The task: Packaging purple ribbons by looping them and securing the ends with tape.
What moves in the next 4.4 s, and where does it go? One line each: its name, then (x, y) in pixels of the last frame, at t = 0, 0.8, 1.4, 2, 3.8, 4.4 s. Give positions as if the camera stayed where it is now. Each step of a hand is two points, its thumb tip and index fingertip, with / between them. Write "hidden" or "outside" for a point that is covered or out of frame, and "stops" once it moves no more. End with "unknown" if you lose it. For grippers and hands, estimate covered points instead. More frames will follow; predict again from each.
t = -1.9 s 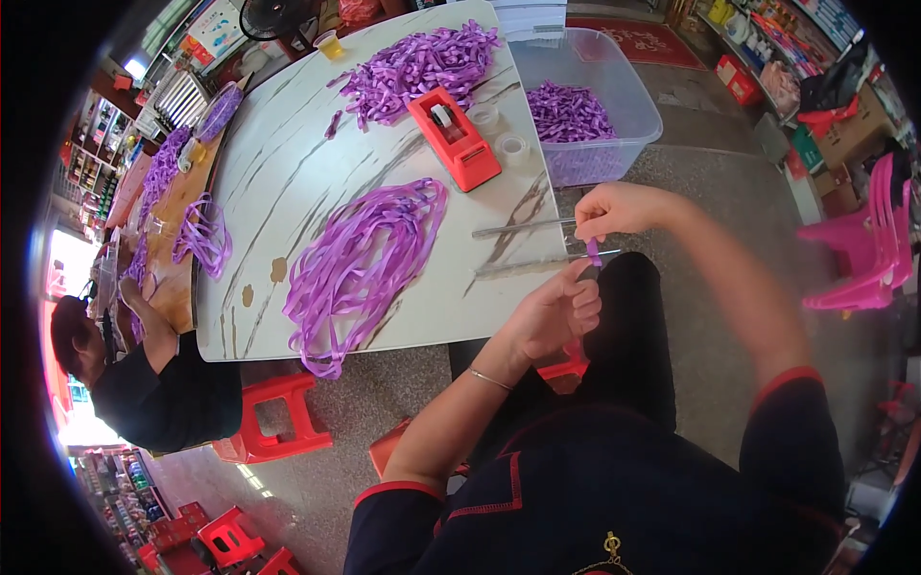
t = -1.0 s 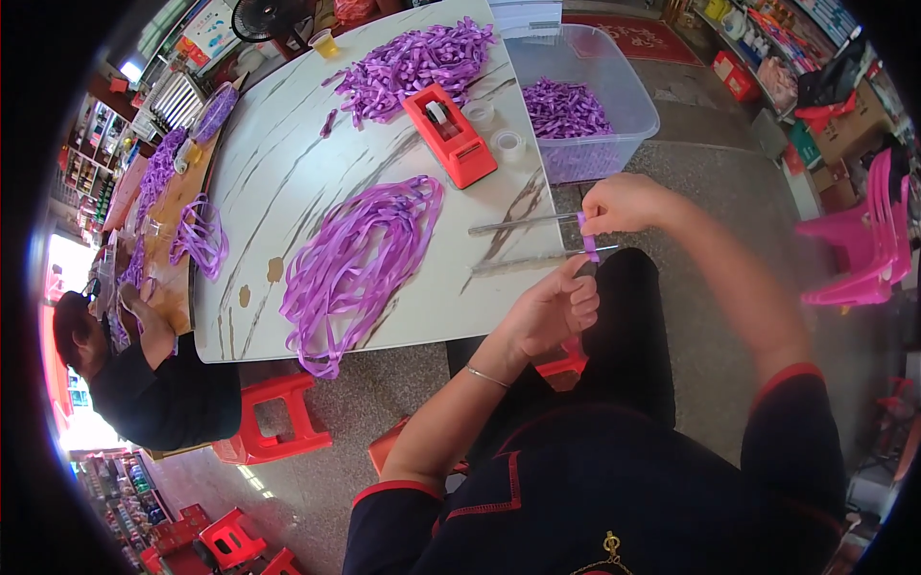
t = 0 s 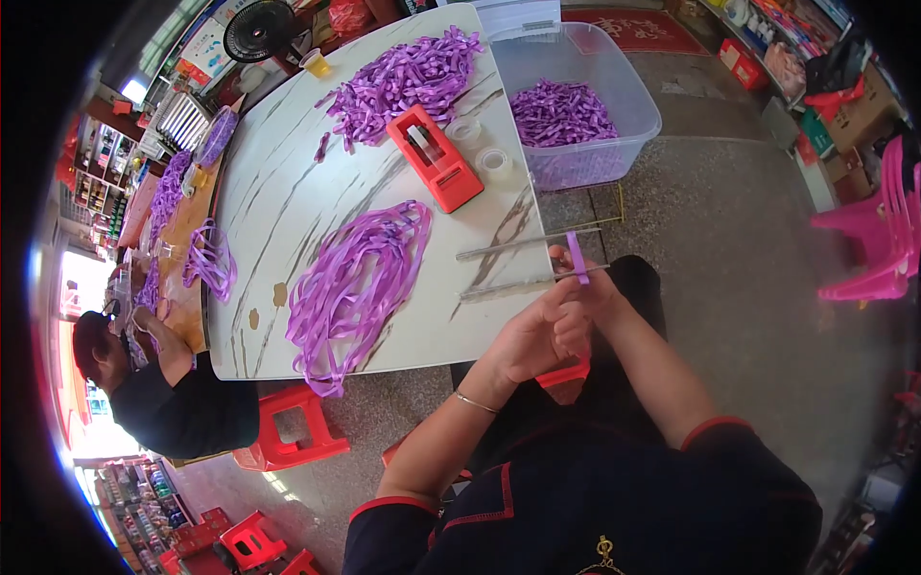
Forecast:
purple ribbon: (577, 257) (577, 258) (577, 258) (576, 259) (577, 259) (631, 253)
right hand: (565, 255)/(545, 250) (587, 241)/(580, 253) (593, 251)/(585, 255) (572, 256)/(563, 263) (564, 254)/(553, 261) (625, 235)/(613, 250)

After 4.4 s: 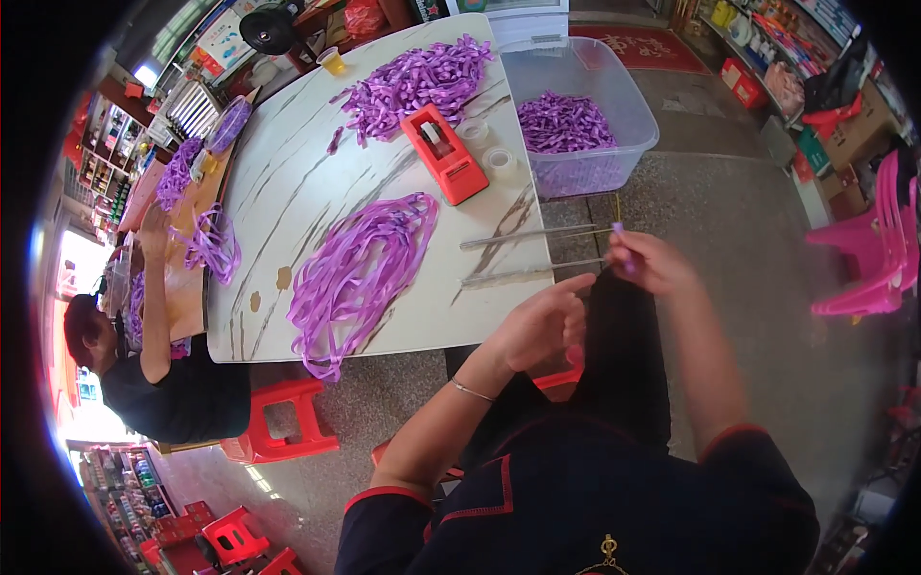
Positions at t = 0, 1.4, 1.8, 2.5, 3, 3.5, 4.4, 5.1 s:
purple ribbon: (625, 249) (539, 274) (434, 141) hidden hidden hidden hidden hidden
purple ribbon: hidden hidden hidden hidden (396, 206) (422, 227) (507, 423) (707, 372)
left hand: (574, 300)/(594, 278) (515, 289)/(514, 265) (417, 155)/(419, 151) (370, 223)/(366, 216) (368, 184)/(369, 174) (389, 174)/(395, 161) (385, 238)/(394, 209) (348, 243)/(352, 209)
right hand: (619, 232)/(607, 246) (543, 285)/(541, 257) (531, 291)/(527, 256) (510, 310)/(502, 296) (511, 308)/(505, 295) (407, 194)/(409, 182) (586, 486)/(578, 471) (737, 336)/(728, 341)

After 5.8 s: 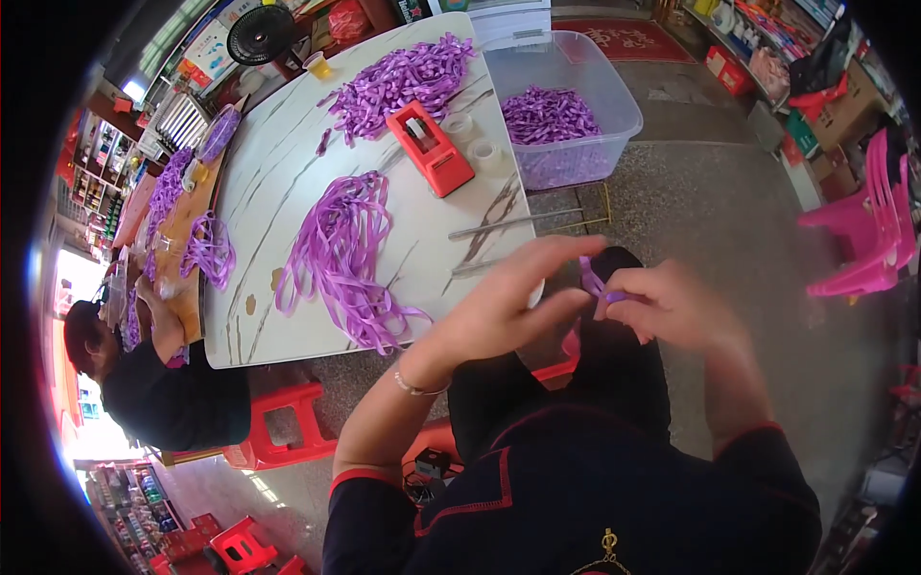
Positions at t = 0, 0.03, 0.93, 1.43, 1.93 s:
purple ribbon: (597, 285) (601, 287) (714, 262) (722, 263) (670, 216)
left hand: (566, 292)/(587, 243) (583, 294)/(603, 246) (706, 279)/(696, 285) (739, 243)/(736, 249) (684, 192)/(679, 201)
right hand: (614, 309)/(611, 311) (613, 314)/(611, 313) (728, 259)/(716, 224) (757, 233)/(754, 174) (663, 255)/(636, 257)

